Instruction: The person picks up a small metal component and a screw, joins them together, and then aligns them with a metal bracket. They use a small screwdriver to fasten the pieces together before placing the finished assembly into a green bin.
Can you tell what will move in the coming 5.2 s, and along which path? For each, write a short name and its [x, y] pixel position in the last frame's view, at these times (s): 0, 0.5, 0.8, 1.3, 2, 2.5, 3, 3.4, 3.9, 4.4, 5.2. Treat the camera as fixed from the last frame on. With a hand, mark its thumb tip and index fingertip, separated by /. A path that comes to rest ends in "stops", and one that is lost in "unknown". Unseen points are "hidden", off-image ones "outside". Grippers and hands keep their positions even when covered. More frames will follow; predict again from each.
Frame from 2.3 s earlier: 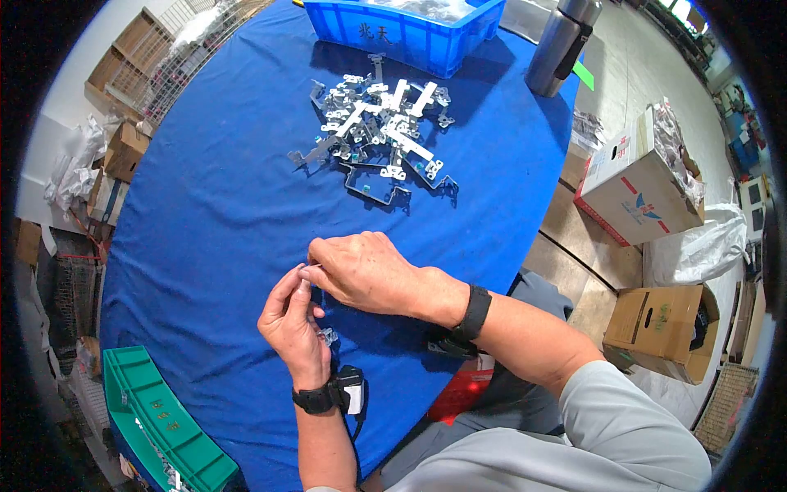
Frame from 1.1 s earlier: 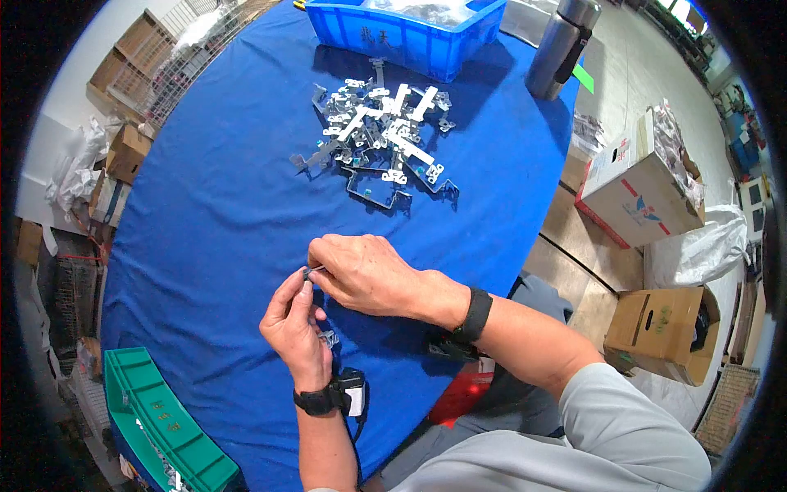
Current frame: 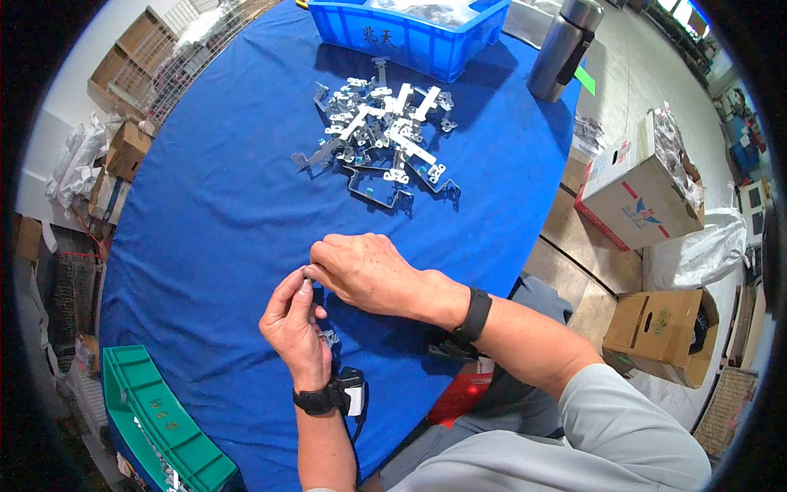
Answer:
silver metal bracket: [312, 317] [312, 318] [313, 318] [313, 316] [289, 283] [289, 296] [285, 310] [301, 315] [304, 313] [309, 313] [311, 315]
thin metal screwdriver tool: hidden hidden hidden [318, 267] hidden hidden [314, 291] [322, 259] stops
left hand: [305, 283]/[299, 269] [304, 283]/[299, 269] [305, 282]/[300, 269] [304, 282]/[300, 269] [257, 289]/[276, 255] [254, 291]/[253, 272] [258, 288]/[256, 268] [283, 286]/[277, 272] [287, 285]/[285, 270] [296, 285]/[291, 272] [299, 284]/[295, 272]
right hand: [316, 271]/[326, 263] [311, 272]/[331, 266] [313, 272]/[327, 266] [316, 272]/[324, 262] [315, 256]/[320, 246] [310, 294]/[318, 285] [313, 299]/[319, 291] [320, 266]/[328, 258] [319, 266]/[326, 259] stops

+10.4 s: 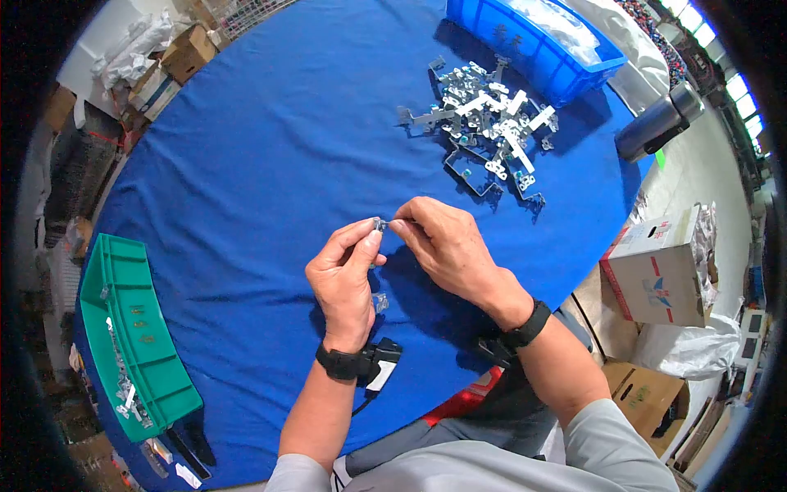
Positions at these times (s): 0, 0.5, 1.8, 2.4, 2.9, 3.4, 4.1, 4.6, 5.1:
right hand: [398, 226]/[409, 223] [394, 226]/[415, 229] [396, 225]/[422, 230] [396, 232]/[418, 231] [396, 226]/[412, 248] [394, 225]/[422, 249] [396, 229]/[416, 239] stops

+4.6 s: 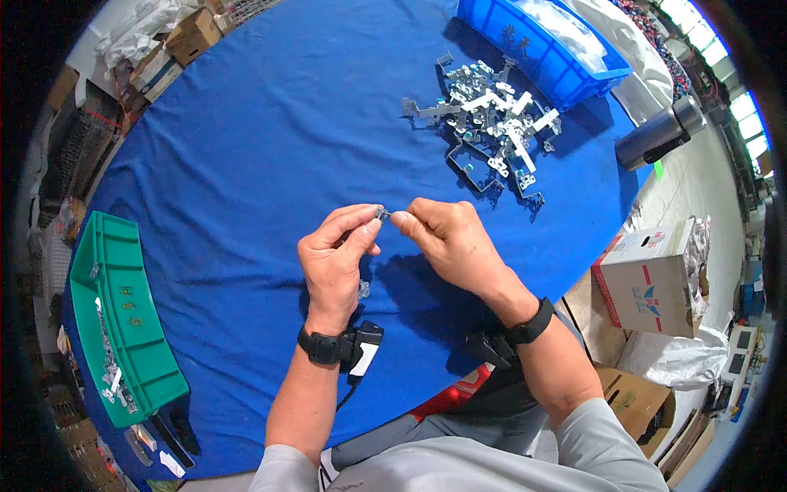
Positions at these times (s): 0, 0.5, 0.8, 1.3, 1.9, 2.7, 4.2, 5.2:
thin metal screwdriver tool: [392, 214] [396, 216] [402, 216] [395, 215] [394, 213] [392, 214] [398, 212] [408, 210]
right hand: [397, 219]/[423, 229] [394, 225]/[420, 225] [395, 218]/[421, 223] [400, 207]/[420, 234] [397, 215]/[424, 227] [396, 218]/[418, 230] [400, 216]/[417, 226] [401, 207]/[412, 217]

